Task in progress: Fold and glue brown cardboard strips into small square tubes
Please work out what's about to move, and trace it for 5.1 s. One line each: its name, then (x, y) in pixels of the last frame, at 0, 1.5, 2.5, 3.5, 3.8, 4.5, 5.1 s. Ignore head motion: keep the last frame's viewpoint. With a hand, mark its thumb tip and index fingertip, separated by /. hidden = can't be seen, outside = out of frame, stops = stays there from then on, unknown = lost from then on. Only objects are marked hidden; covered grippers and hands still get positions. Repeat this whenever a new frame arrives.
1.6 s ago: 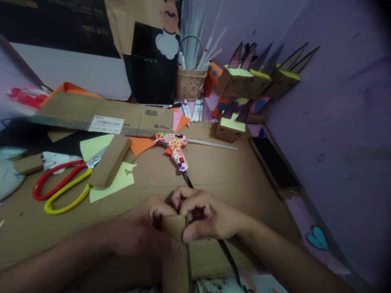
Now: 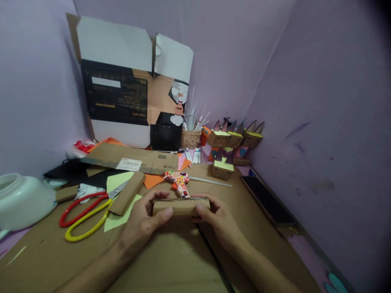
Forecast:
folded brown cardboard tube: (181, 208) (151, 187) (150, 196) (148, 195) (147, 194) (155, 189) (152, 189)
colorful patterned hot glue gun: (180, 181) (203, 173) (182, 198) (186, 197) (186, 195) (200, 183) (193, 188)
left hand: (174, 207)/(168, 196) (146, 186)/(142, 180) (163, 200)/(157, 189) (160, 200)/(156, 185) (159, 199)/(153, 185) (153, 194)/(147, 181) (154, 194)/(148, 181)
right hand: (195, 205)/(191, 198) (196, 189)/(198, 190) (179, 215)/(175, 203) (183, 211)/(180, 205) (185, 210)/(181, 204) (196, 198)/(192, 187) (192, 204)/(188, 198)

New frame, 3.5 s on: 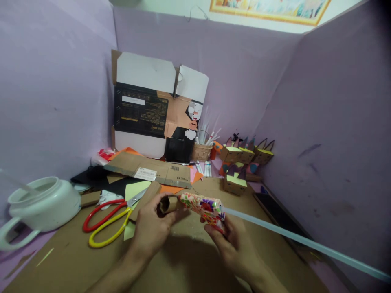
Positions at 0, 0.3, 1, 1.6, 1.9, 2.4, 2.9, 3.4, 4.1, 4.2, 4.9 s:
folded brown cardboard tube: (171, 205) (171, 203) (176, 199) (174, 200) (174, 201) (172, 203) (176, 199) (175, 201) (176, 203) stops
colorful patterned hot glue gun: (205, 209) (206, 207) (220, 197) (213, 201) (212, 203) (210, 207) (220, 198) (219, 200) (216, 205) (216, 205) (214, 211)
left hand: (184, 211)/(178, 196) (183, 209)/(175, 195) (177, 204)/(168, 191) (178, 204)/(169, 191) (179, 206)/(169, 193) (180, 208)/(171, 194) (177, 204)/(167, 190) (176, 207)/(169, 193) (178, 208)/(172, 194) (181, 209)/(173, 195) (184, 208)/(178, 197)
right hand: (205, 223)/(200, 218) (206, 223)/(201, 216) (218, 211)/(212, 200) (213, 217)/(208, 211) (212, 219)/(207, 214) (209, 224)/(203, 217) (219, 213)/(215, 208) (218, 215)/(214, 211) (216, 222)/(212, 219) (215, 223)/(211, 219) (213, 229)/(209, 224)

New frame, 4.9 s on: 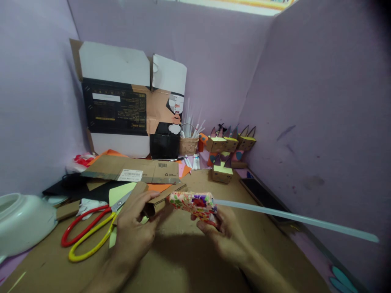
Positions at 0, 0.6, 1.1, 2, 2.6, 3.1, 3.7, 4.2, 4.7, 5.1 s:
folded brown cardboard tube: (160, 203) (160, 202) (163, 196) (164, 199) (163, 199) (147, 190) (169, 207) (184, 230) (178, 234) (177, 235)
colorful patterned hot glue gun: (197, 204) (200, 198) (209, 188) (210, 189) (207, 193) (200, 185) (185, 189) stops
left hand: (167, 206)/(161, 196) (163, 206)/(158, 194) (159, 205)/(154, 192) (159, 205)/(154, 194) (161, 205)/(155, 194) (142, 193)/(129, 182) (160, 204)/(155, 198) (160, 230)/(158, 222) (163, 235)/(165, 223) (163, 234)/(164, 226)
right hand: (198, 222)/(193, 218) (201, 214)/(198, 212) (209, 202)/(206, 199) (210, 203)/(209, 203) (207, 208)/(206, 207) (198, 194)/(199, 194) (202, 216)/(201, 196) (194, 242)/(191, 225) (199, 234)/(189, 227) (198, 234)/(187, 227)

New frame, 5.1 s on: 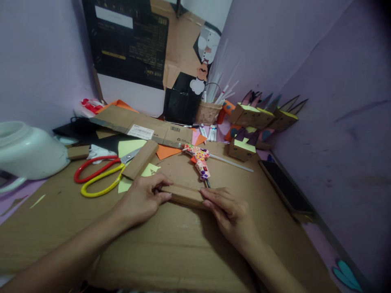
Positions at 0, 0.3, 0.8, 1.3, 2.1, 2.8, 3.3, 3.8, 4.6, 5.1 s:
folded brown cardboard tube: (185, 196) (186, 196) (186, 195) (183, 201) (214, 195) (206, 204) (206, 212) (207, 215) (205, 216) (204, 218)
left hand: (169, 193)/(171, 186) (171, 191)/(173, 184) (171, 191)/(173, 183) (169, 197)/(169, 190) (197, 142)/(190, 140) (202, 180)/(192, 189) (211, 184)/(189, 195) (212, 182)/(193, 198) stops
right hand: (207, 200)/(197, 192) (206, 197)/(196, 191) (206, 196)/(197, 191) (203, 199)/(195, 194) (217, 176)/(201, 172) (205, 183)/(199, 177) (206, 189)/(197, 181) (206, 190)/(198, 180) stops

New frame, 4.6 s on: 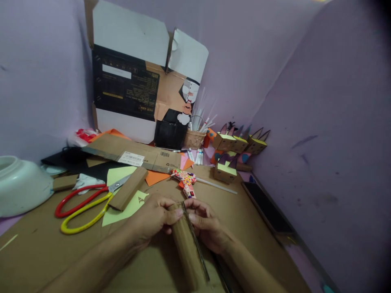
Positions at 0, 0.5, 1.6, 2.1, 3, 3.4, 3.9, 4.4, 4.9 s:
folded brown cardboard tube: (189, 246) (188, 248) (187, 243) (185, 241) (195, 195) (191, 199) (191, 203) (189, 207) (187, 209)
left hand: (195, 209)/(180, 224) (193, 211)/(178, 225) (191, 211)/(174, 224) (189, 209)/(173, 222) (193, 217)/(188, 192) (185, 213)/(185, 199) (187, 204)/(180, 204) (187, 207)/(178, 216) (186, 204)/(178, 209)
right hand: (189, 220)/(184, 209) (189, 220)/(183, 210) (188, 220)/(186, 209) (189, 225)/(183, 209) (207, 194)/(214, 185) (200, 204)/(208, 185) (198, 204)/(207, 197) (195, 210)/(196, 202) (197, 207)/(194, 202)

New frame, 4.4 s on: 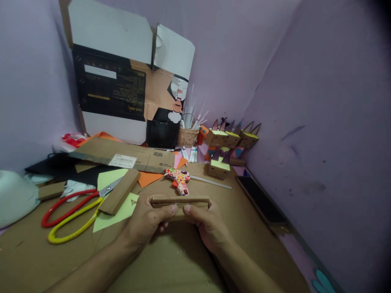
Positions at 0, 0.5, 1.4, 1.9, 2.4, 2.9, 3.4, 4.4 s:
folded brown cardboard tube: (180, 206) (179, 208) (181, 206) (181, 212) (181, 217) (185, 207) (174, 211) (175, 218)
left hand: (178, 206)/(170, 216) (177, 203)/(169, 209) (177, 200)/(174, 201) (142, 173)/(137, 187) (173, 203)/(157, 219) (160, 189)/(145, 199) (169, 208)/(157, 212) (177, 215)/(166, 220)
right hand: (186, 209)/(187, 201) (188, 206)/(186, 201) (188, 202)/(188, 197) (189, 205)/(189, 199) (187, 210)/(186, 206) (192, 203)/(192, 196) (191, 204)/(190, 204) (190, 206)/(188, 210)

